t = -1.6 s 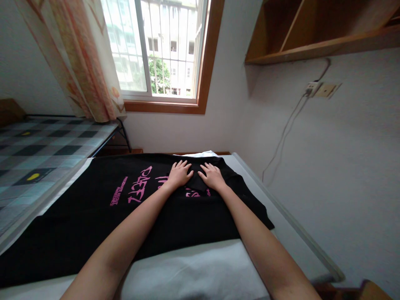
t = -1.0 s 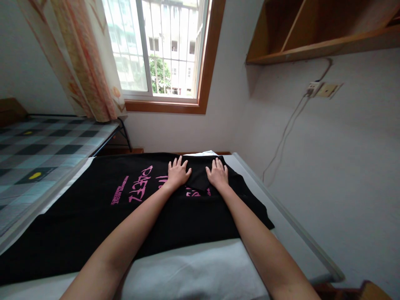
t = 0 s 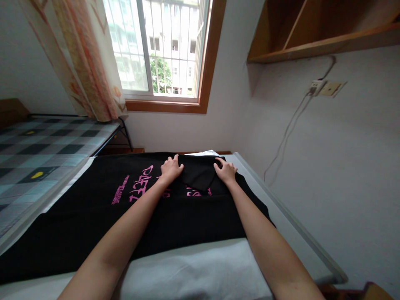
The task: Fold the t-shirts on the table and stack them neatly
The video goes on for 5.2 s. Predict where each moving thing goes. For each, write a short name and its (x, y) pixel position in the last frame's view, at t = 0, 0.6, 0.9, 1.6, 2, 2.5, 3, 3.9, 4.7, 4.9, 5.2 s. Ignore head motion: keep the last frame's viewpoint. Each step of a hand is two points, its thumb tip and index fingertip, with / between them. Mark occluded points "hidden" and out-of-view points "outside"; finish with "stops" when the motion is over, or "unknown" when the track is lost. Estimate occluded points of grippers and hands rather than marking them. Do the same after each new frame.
black t-shirt with pink lettering: (157, 205) (158, 204) (158, 204) (158, 200) (159, 200) (159, 198) (159, 198) (159, 200) (160, 199) (163, 200) (164, 200)
left hand: (183, 164)/(177, 156) (177, 171)/(175, 163) (200, 174)/(198, 163) (211, 193)/(205, 186) (208, 186)/(205, 188) (206, 187)/(203, 176) (206, 187)/(204, 176) (204, 184)/(203, 182) (195, 173)/(192, 165) (187, 167)/(184, 159) (185, 162)/(184, 155)
right hand: (215, 164)/(216, 159) (217, 166)/(216, 163) (201, 167)/(202, 158) (209, 164)/(208, 161) (209, 165)/(208, 163) (209, 166)/(209, 162) (216, 165)/(215, 161) (219, 164)/(216, 160) stops

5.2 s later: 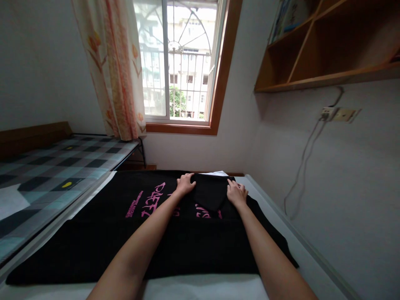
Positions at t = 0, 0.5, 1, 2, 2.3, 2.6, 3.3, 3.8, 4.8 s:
black t-shirt with pink lettering: (172, 220) (171, 221) (171, 221) (173, 221) (169, 220) (166, 227) (158, 231) (160, 231) (164, 231)
left hand: (195, 182)/(195, 174) (204, 185)/(201, 179) (172, 175)/(173, 168) (122, 175)/(128, 173) (106, 181)/(108, 179) (84, 211)/(93, 210) (74, 216)/(84, 214) (70, 214)/(79, 212) (141, 226)/(153, 221)
right hand: (229, 186)/(227, 180) (218, 185)/(221, 179) (219, 186)/(221, 179) (229, 178)/(226, 176) (239, 185)/(237, 181) (247, 210)/(243, 207) (256, 216)/(250, 214) (260, 219)/(252, 215) (193, 225)/(190, 219)

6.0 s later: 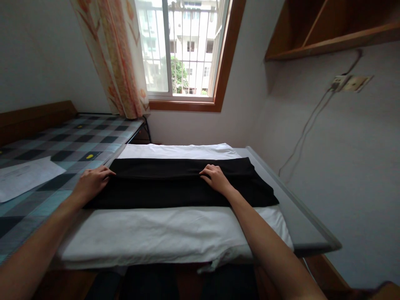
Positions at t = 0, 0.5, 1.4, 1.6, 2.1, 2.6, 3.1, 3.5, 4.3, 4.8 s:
left hand: (110, 176)/(114, 176) (132, 179)/(130, 176) (176, 182)/(179, 182) (177, 181)/(179, 182) (177, 180)/(179, 181) (177, 184)/(180, 185) (175, 178)/(175, 179) (168, 174)/(167, 165) (158, 166)/(154, 160) (164, 172)/(162, 164)
right hand: (201, 176)/(200, 175) (199, 179)/(199, 178) (222, 173)/(221, 169) (242, 179)/(236, 171) (254, 175)/(249, 173) (247, 175)/(245, 175) (201, 166)/(201, 163) (211, 164)/(213, 159) (212, 165)/(216, 162) (217, 163)/(223, 159)

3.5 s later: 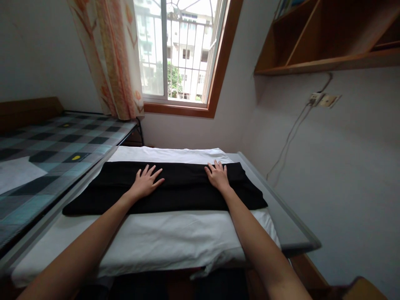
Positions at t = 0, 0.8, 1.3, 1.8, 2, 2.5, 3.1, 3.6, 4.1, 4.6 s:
left hand: (162, 178)/(161, 169) (152, 169)/(148, 163) (158, 176)/(156, 168) stops
right hand: (205, 168)/(207, 163) (206, 169)/(209, 166) (211, 167)/(216, 163) (210, 169)/(215, 167) (210, 169)/(215, 167) (211, 170)/(215, 167) (210, 170)/(215, 167) (204, 169)/(209, 163) (215, 169)/(220, 165) (231, 167)/(231, 164)

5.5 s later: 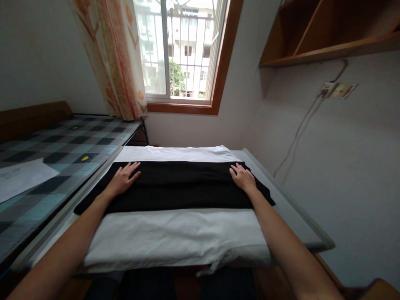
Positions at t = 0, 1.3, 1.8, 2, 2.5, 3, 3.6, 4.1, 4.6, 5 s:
left hand: (139, 173)/(140, 164) (134, 167)/(138, 172) (127, 168)/(133, 177) (125, 168)/(132, 175) (124, 168)/(130, 173) (125, 169)/(130, 176) (126, 169)/(131, 176) stops
right hand: (231, 170)/(231, 165) (241, 168)/(236, 171) (243, 165)/(239, 165) (240, 167)/(239, 164) (241, 164)/(241, 161) unknown

